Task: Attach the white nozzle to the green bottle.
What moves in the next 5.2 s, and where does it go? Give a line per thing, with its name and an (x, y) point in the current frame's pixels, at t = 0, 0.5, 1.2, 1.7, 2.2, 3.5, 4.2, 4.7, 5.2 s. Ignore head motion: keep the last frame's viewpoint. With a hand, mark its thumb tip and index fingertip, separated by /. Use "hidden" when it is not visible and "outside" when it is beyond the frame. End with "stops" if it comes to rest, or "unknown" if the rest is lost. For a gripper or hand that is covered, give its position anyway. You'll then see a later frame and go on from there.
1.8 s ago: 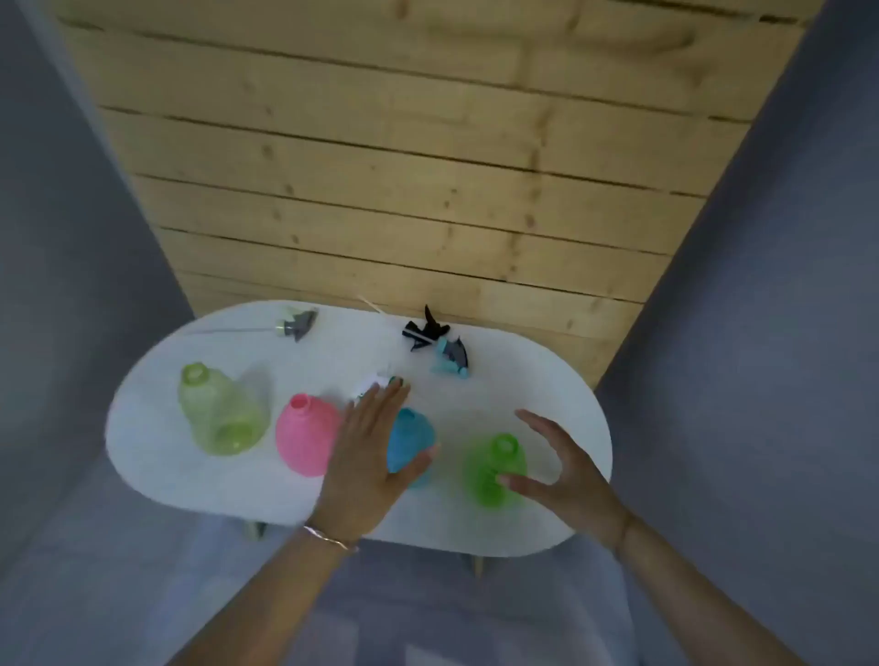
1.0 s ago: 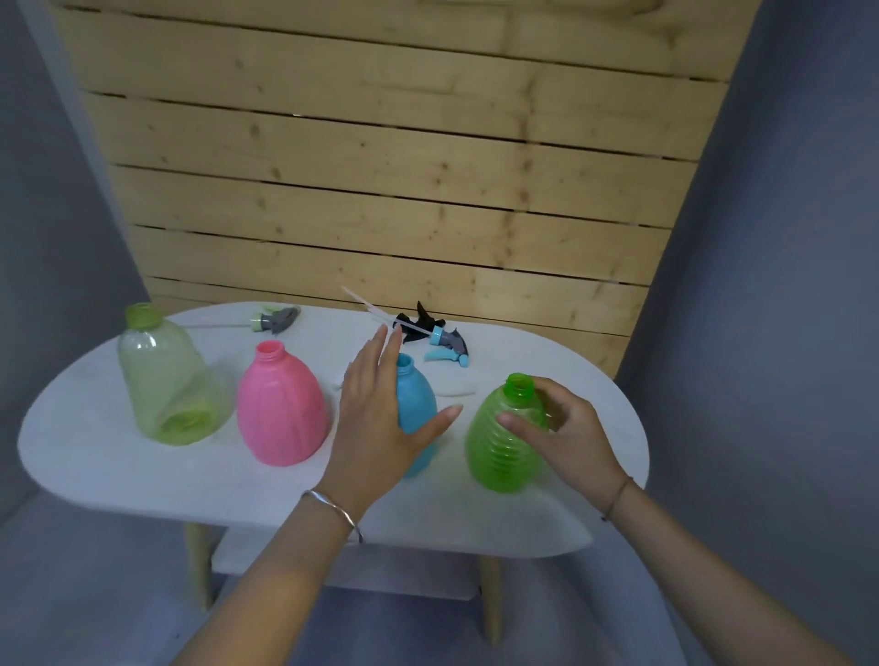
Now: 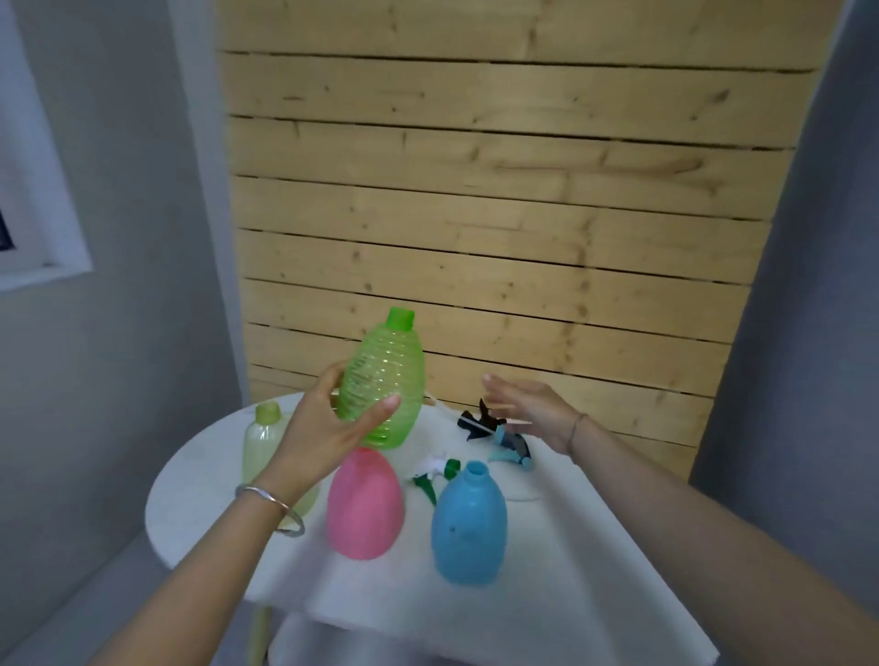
green ribbed bottle: (383, 380) (372, 373) (454, 363) (597, 525) (623, 531) (602, 575) stops
white spray nozzle with green trigger: (435, 472) (429, 472) (530, 284) (737, 223) (686, 271) (600, 483) stops
left hand: (403, 398)/(377, 364) (383, 390)/(367, 358) (483, 391)/(438, 335) (638, 589)/(583, 501) (665, 590)/(607, 497) (614, 511)/(554, 447) (619, 483)/(620, 463) (619, 484)/(614, 463) (617, 483)/(612, 463)
right hand: (480, 377)/(480, 388) (430, 462)/(444, 464) (540, 292)/(541, 301) (743, 251)/(725, 254) (697, 299)/(675, 297) (603, 514)/(605, 494) (591, 521)/(594, 488) (605, 527)/(593, 493) (602, 529)/(591, 497)

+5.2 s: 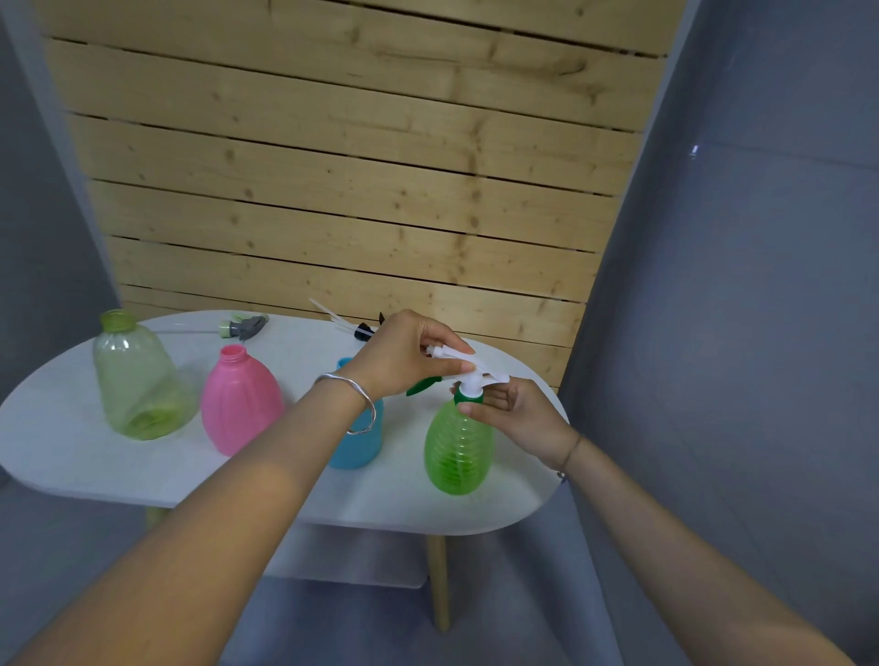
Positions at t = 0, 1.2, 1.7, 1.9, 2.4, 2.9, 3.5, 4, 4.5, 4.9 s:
left hand: (470, 368)/(470, 352) (468, 370)/(468, 353) (467, 370)/(469, 355) (466, 370)/(466, 354) (466, 371)/(466, 355) (467, 369)/(468, 355) (467, 366)/(467, 333) (474, 469)/(429, 407) (473, 476)/(456, 416) (426, 446)/(407, 390)
right hand: (460, 410)/(455, 386) (459, 411)/(461, 384) (453, 408)/(460, 386) (458, 409)/(461, 391) (445, 402)/(463, 384) (458, 412)/(452, 385) (456, 415)/(458, 386) (465, 421)/(461, 397) (446, 414)/(448, 400) (437, 441)/(452, 397)

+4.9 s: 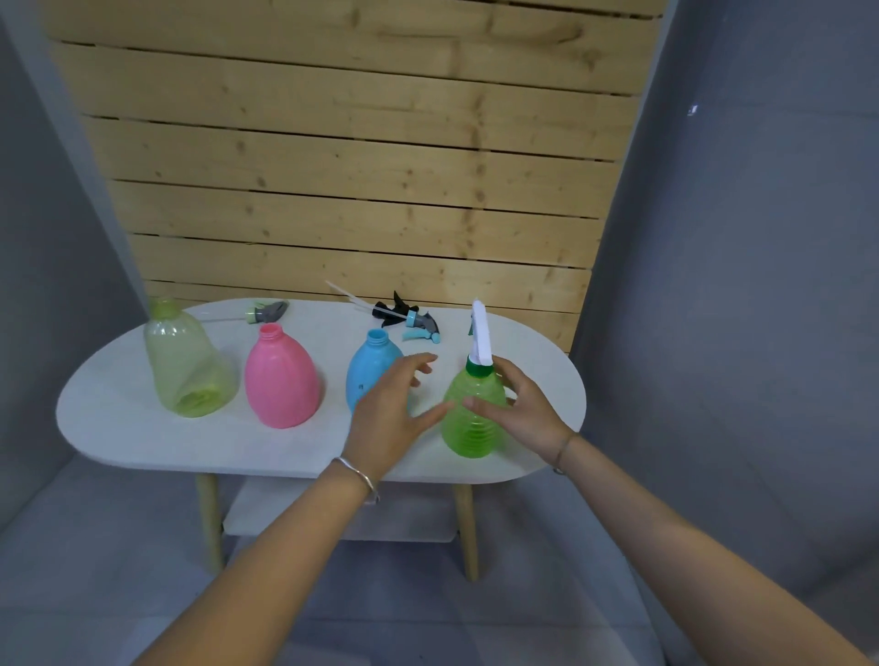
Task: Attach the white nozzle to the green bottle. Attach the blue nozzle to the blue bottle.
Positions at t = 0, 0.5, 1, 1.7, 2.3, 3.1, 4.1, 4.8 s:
green ribbed bottle: (472, 412) (462, 387) stops
white spray nozzle with green trigger: (479, 335) (467, 316) (468, 326) stops
blue bottle: (372, 371) (378, 380) (332, 313) (248, 253) (238, 245) (259, 252) (382, 342) (391, 370)
blue and grey spray nozzle: (422, 325) (422, 325) (422, 325) (422, 325) (420, 319) (449, 212) (471, 254) (432, 241)
left hand: (455, 402)/(433, 353) (403, 398)/(356, 342) (371, 345)/(326, 283) (301, 286)/(252, 232) (288, 283)/(241, 228) (333, 300)/(278, 225) (436, 385)/(391, 293) (418, 376)/(409, 331)
right hand: (463, 398)/(473, 359) (450, 371)/(459, 343) (435, 279)/(486, 228) (393, 304)/(439, 315) (408, 311)/(441, 331) (447, 197)/(459, 202) (436, 256)/(445, 226) (475, 288)/(443, 263)

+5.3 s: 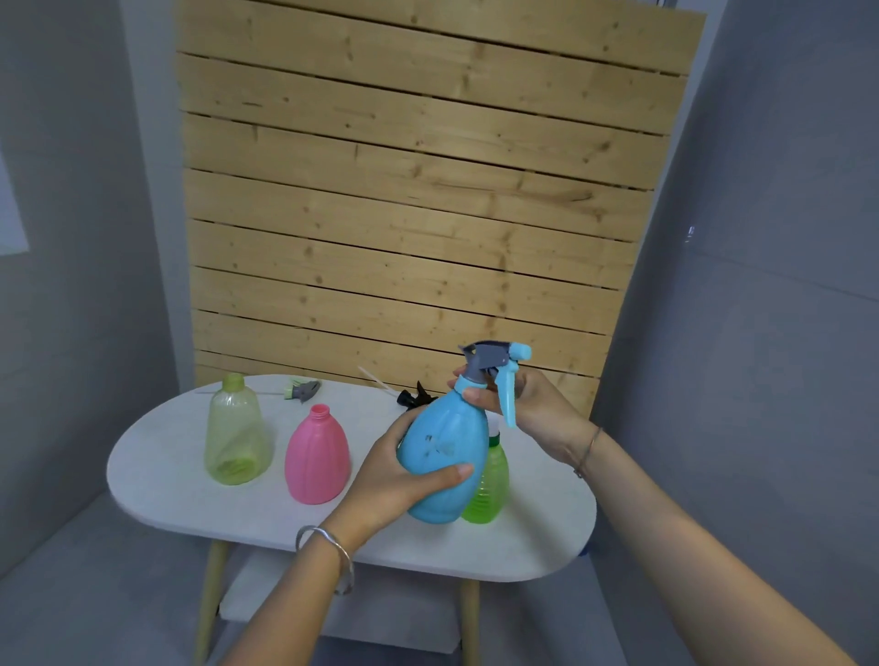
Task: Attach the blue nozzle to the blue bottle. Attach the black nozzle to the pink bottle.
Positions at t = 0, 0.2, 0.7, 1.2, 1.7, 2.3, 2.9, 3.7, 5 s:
blue bottle: (445, 455) (444, 452) (443, 441) (427, 435) (430, 434) (440, 435) (428, 424) (409, 472) (422, 470)
blue and grey spray nozzle: (494, 367) (477, 361) (450, 337) (444, 332) (457, 337) (452, 333) (448, 328) (416, 398) (428, 399)
left hand: (470, 469)/(447, 410) (472, 465)/(442, 403) (468, 455)/(437, 399) (455, 443)/(421, 390) (462, 448)/(425, 388) (455, 442)/(433, 403) (452, 437)/(414, 396) (429, 486)/(400, 443) (378, 449)/(340, 408)
right hand: (460, 394)/(453, 380) (456, 386)/(459, 378) (451, 376)/(460, 335) (451, 367)/(458, 332) (439, 366)/(441, 353) (439, 352)/(432, 345) (433, 351)/(427, 342) (464, 492)/(496, 441) (461, 448)/(501, 392)

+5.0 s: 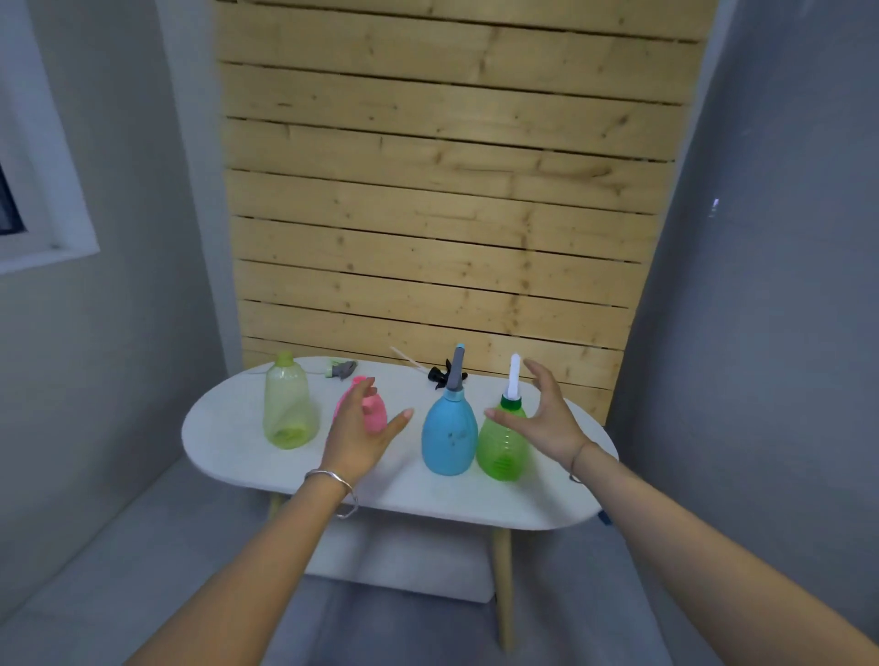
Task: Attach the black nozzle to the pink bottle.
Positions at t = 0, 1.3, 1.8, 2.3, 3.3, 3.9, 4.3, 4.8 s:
pink bottle: (365, 411) (378, 373) (383, 376) (379, 372) (372, 329) (406, 334) (399, 314) (366, 315)
black spray nozzle: (444, 375) (444, 375) (442, 374) (436, 351) (476, 239) (429, 275) (417, 250) (495, 210)
left hand: (412, 411)/(376, 376) (395, 372)/(375, 344) (404, 377)/(380, 348) (400, 379)/(377, 351) (401, 333)/(361, 295) (415, 328)/(398, 296) (407, 303)/(390, 276) (395, 315)/(358, 279)
right hand: (486, 409)/(522, 359) (426, 333)/(435, 328) (422, 367)/(431, 367) (421, 350)/(428, 348) (471, 253)/(473, 248) (429, 256)/(427, 263) (411, 255)/(399, 261) (495, 181)/(478, 184)

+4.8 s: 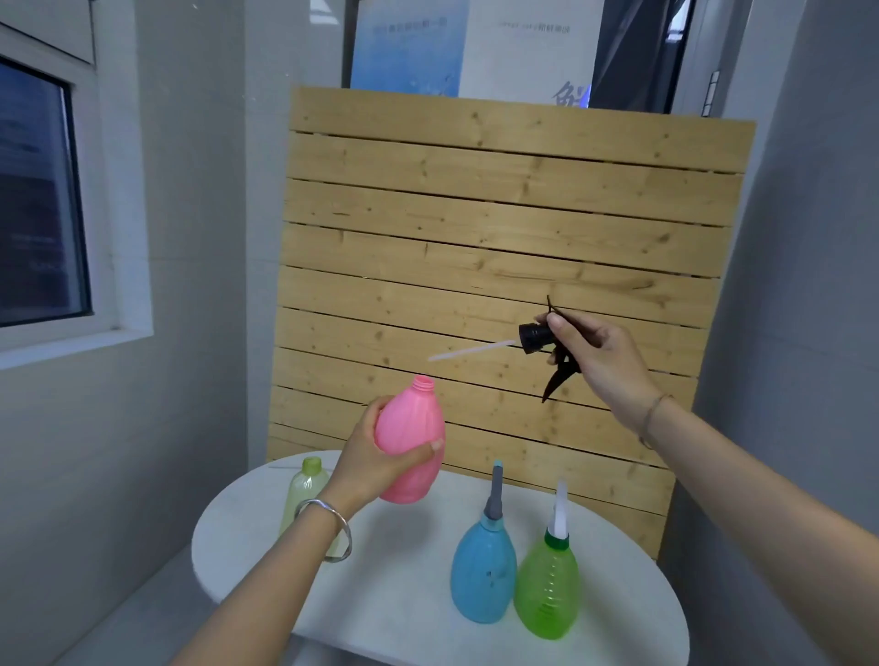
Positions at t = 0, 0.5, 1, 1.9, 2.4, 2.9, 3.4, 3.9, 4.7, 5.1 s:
pink bottle: (409, 439) (451, 455) (473, 495) (478, 546) (462, 531) (453, 530) (441, 516) (448, 522) (461, 535) (466, 497)
black spray nozzle: (554, 346) (525, 380) (513, 409) (509, 453) (467, 440) (476, 436) (462, 423) (464, 428) (473, 423) (473, 385)
left hand: (440, 442)/(404, 398) (484, 478)/(448, 407) (500, 497)/(469, 447) (511, 542)/(474, 487) (492, 534)/(460, 487) (487, 532)/(448, 475) (476, 513)/(433, 463) (476, 516)/(445, 473) (479, 523)/(471, 486) (466, 506)/(458, 469)
right hand: (552, 316)/(534, 316) (503, 363)/(497, 364) (525, 341)/(501, 355) (471, 476)/(478, 459) (473, 467)/(466, 447) (454, 468)/(470, 456) (469, 442)/(498, 439) (509, 418)/(489, 413) (466, 454)/(451, 445) (471, 414)/(457, 410)

